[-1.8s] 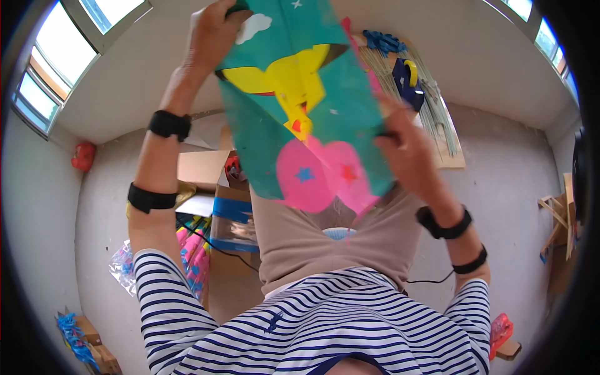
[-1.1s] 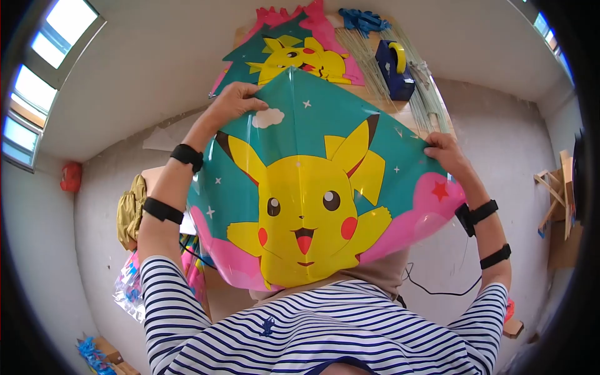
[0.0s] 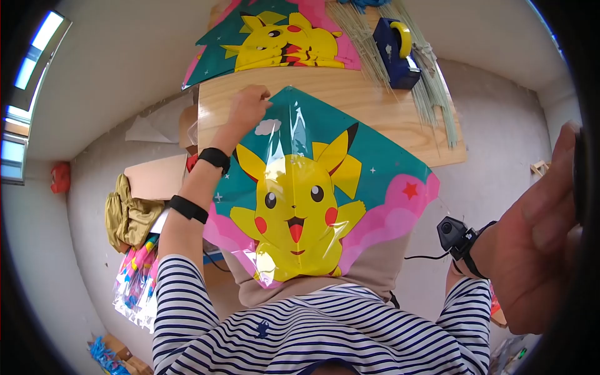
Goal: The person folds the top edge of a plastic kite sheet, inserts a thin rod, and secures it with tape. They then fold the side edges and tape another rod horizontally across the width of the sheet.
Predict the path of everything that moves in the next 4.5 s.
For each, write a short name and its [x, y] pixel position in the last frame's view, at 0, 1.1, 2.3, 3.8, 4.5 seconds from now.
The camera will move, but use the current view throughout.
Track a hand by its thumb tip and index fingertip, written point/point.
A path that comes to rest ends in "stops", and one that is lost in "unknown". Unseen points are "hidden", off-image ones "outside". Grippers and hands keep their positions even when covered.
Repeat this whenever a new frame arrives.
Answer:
left hand: [268, 103]/[266, 94] [298, 111]/[292, 91] [277, 101]/[271, 99] stops
right hand: [569, 241]/[567, 205] [525, 201]/[539, 182] [414, 59]/[415, 66] [420, 77]/[416, 81] [420, 80]/[421, 80]

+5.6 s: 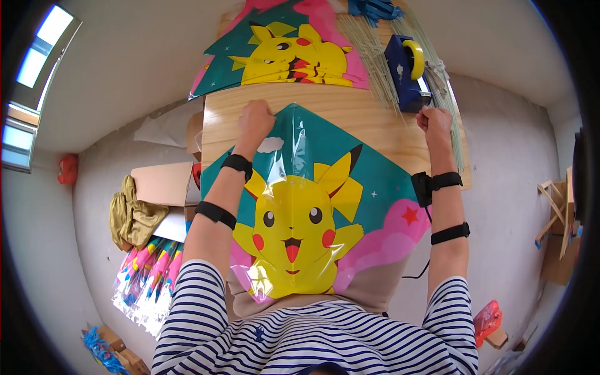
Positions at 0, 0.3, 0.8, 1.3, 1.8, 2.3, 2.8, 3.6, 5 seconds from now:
teal and pink Pikachu kite sheet: [296, 206] [297, 206] [296, 206] [296, 205] [294, 205] [294, 205] [296, 219] [294, 238] [295, 240]
piece of clear tape: [426, 104] [426, 105] [392, 121] [351, 140] [338, 153] [332, 157] [385, 152] [340, 87] [345, 85]
left hand: [271, 118]/[267, 114] [268, 119]/[263, 117] [268, 121]/[263, 118] [272, 125]/[265, 119] [273, 122]/[270, 119] [289, 108]/[288, 107] [301, 96]/[303, 93] [327, 113]/[339, 96] [347, 109]/[349, 101]
right hand: [423, 106]/[423, 108] [422, 107]/[422, 111] [431, 122]/[433, 122] [353, 145]/[356, 144] [347, 159]/[349, 157] [340, 158]/[343, 157] [368, 155]/[373, 155] [363, 84]/[367, 79] [363, 77]/[360, 78]

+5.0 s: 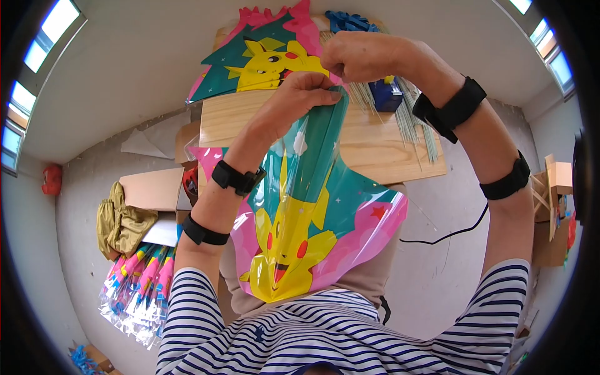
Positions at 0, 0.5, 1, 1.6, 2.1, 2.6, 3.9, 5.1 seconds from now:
teal and pink Pikachu kite sheet: [298, 212] [301, 213] [300, 211] [301, 214] [300, 215] [299, 215] [353, 143] [263, 151]
piece of clear tape: [336, 81] [337, 72] [341, 85] [337, 93] [336, 95] [335, 96] hidden hidden
left hand: [339, 97]/[339, 93] [339, 95]/[338, 92] [331, 96]/[329, 94] [337, 100]/[332, 97] [333, 98]/[331, 94] [326, 96]/[327, 94] [317, 182]/[316, 127] [230, 145]/[221, 140]
right hand: [349, 74]/[347, 75] [338, 61]/[350, 65] [356, 89]/[355, 80] [342, 91]/[343, 88] [339, 93]/[344, 97] [336, 85]/[339, 96] [393, 85]/[390, 92] [309, 162]/[309, 145]

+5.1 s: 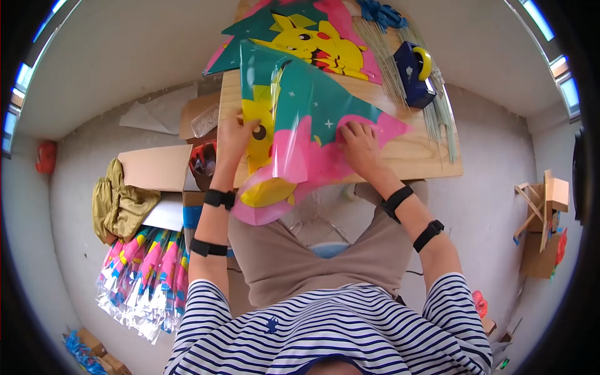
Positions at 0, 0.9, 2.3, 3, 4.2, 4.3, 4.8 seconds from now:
teal and pink Pikachu kite sheet: [295, 131] [290, 156] [305, 155] [329, 155] [335, 154] [333, 153] [325, 156]
thin pale rod: hidden hidden [365, 135] [372, 141] [395, 131] stops
left hand: [260, 122]/[248, 116] [207, 201]/[203, 193] [343, 165]/[345, 142] [358, 135]/[362, 130] [334, 130]/[325, 108] [334, 128]/[324, 106] [355, 129]/[351, 119]
right hand: [341, 147]/[343, 130] [365, 181]/[374, 158] [407, 167]/[407, 167] [418, 190]/[421, 186] [420, 189]/[428, 175] [417, 189]/[424, 173] [379, 188]/[389, 166]

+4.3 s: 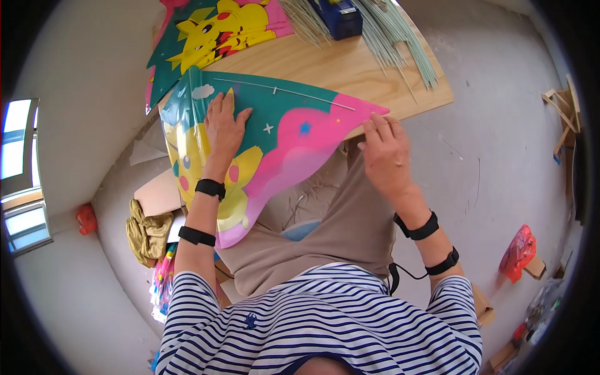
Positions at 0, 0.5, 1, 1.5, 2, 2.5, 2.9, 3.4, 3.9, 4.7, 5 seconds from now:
thin pale rod: [284, 90] [284, 90] [298, 86] [310, 89] [311, 88] [312, 88] [311, 88] [305, 86] stops
left hand: [248, 110]/[230, 94] [265, 103]/[256, 94] [288, 85]/[280, 87] [296, 86]/[289, 88] [298, 87]/[291, 88] [299, 86]/[291, 89] [299, 86]/[291, 88] [293, 90]/[286, 90] [297, 88]/[292, 89] [291, 96]/[286, 92] [292, 89]/[287, 89]
right hand: [365, 146]/[367, 122] [316, 158]/[318, 128] [324, 153]/[319, 126] [326, 154]/[320, 126] [326, 155]/[320, 125] [324, 154]/[319, 126] [323, 148]/[324, 117] [324, 140]/[340, 100] unknown

